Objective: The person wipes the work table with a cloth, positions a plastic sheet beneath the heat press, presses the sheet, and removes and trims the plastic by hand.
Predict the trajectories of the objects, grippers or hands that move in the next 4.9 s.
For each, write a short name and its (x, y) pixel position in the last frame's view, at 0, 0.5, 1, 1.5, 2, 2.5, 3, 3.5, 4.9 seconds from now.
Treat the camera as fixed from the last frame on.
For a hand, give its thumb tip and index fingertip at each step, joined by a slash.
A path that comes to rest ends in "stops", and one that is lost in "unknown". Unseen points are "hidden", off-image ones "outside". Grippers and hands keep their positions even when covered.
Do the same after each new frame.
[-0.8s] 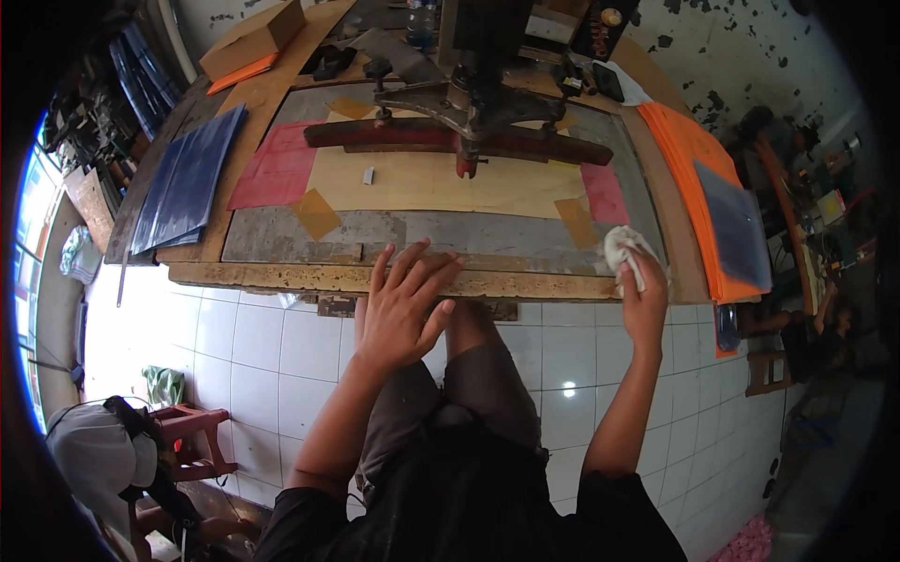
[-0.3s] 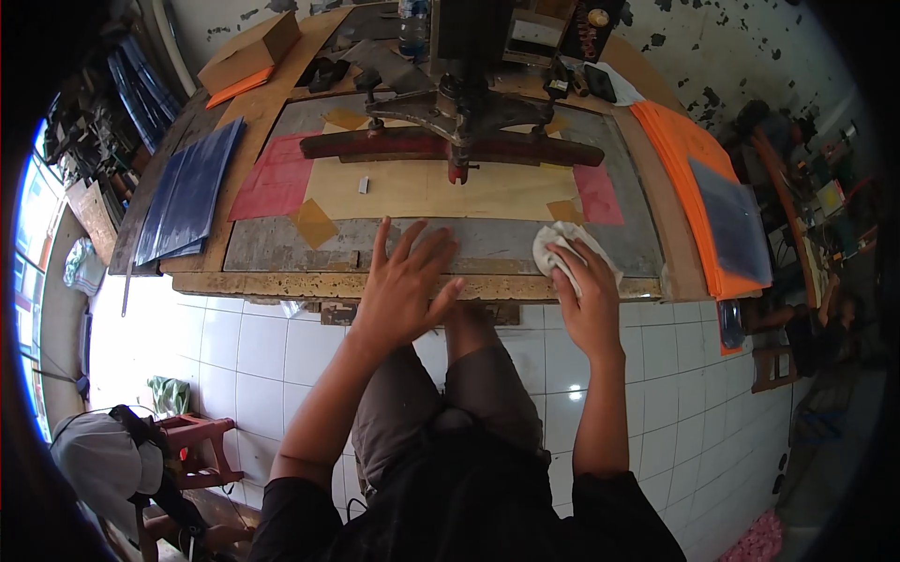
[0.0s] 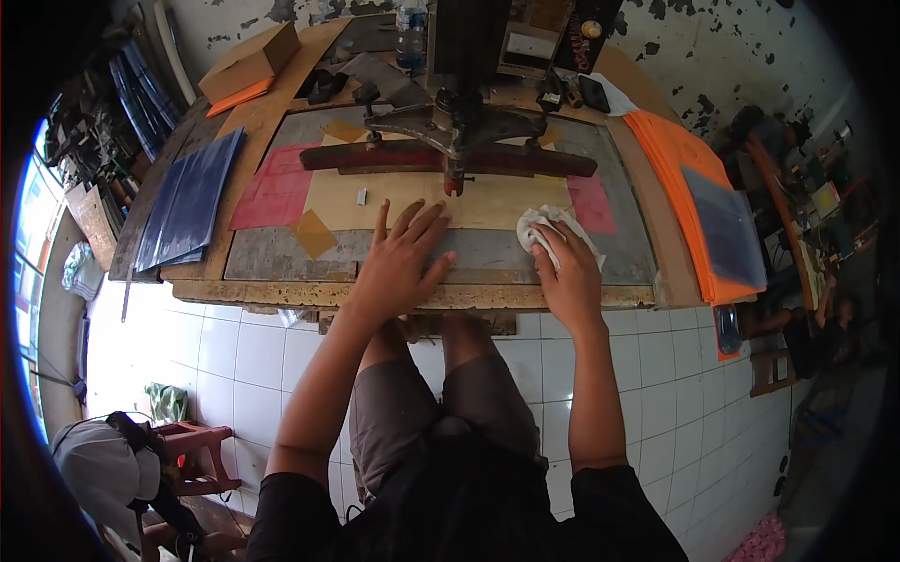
white wiping cloth: (550, 232) (460, 267) (521, 272) (539, 276) (471, 293) (617, 299) (521, 282) (619, 284) (599, 210)
left hand: (449, 255)/(444, 222) (430, 243)/(429, 195) (436, 246)/(441, 215) (451, 263)/(447, 227) (449, 263)/(458, 236) (462, 283)/(459, 235) (460, 282)/(461, 236) (462, 287)/(462, 234) (459, 314)/(463, 261)
right hand: (538, 248)/(539, 226) (452, 304)/(436, 278) (513, 306)/(506, 275) (524, 307)/(522, 275) (452, 337)/(428, 310) (609, 325)/(599, 319) (512, 318)/(508, 285) (600, 308)/(606, 282) (593, 226)/(591, 204)

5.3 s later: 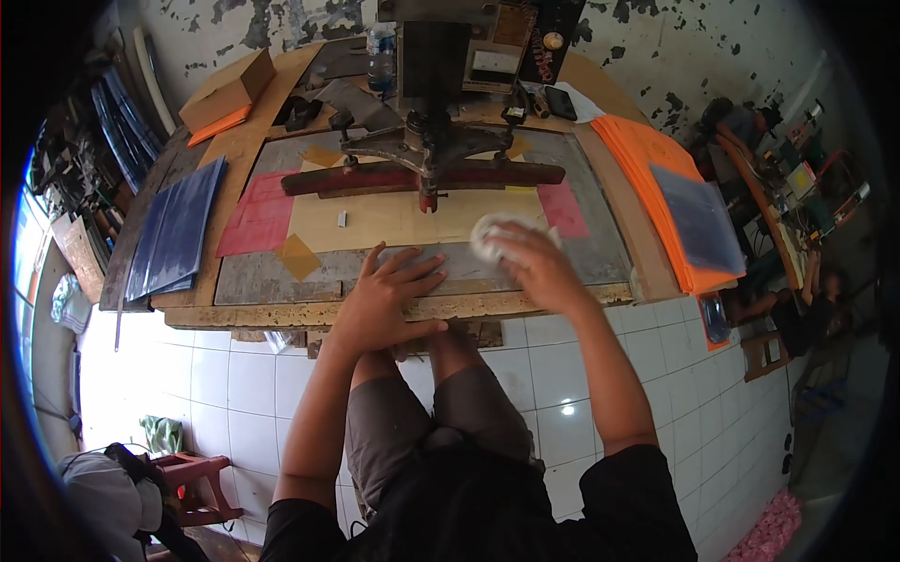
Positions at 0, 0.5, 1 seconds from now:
white wiping cloth: (501, 236) (639, 222) (648, 232)
left hand: (441, 326)/(442, 273) (440, 329)/(440, 279) (450, 382)/(442, 326)
right hand: (511, 263)/(495, 238) (629, 231)/(637, 206) (512, 358)/(508, 334)

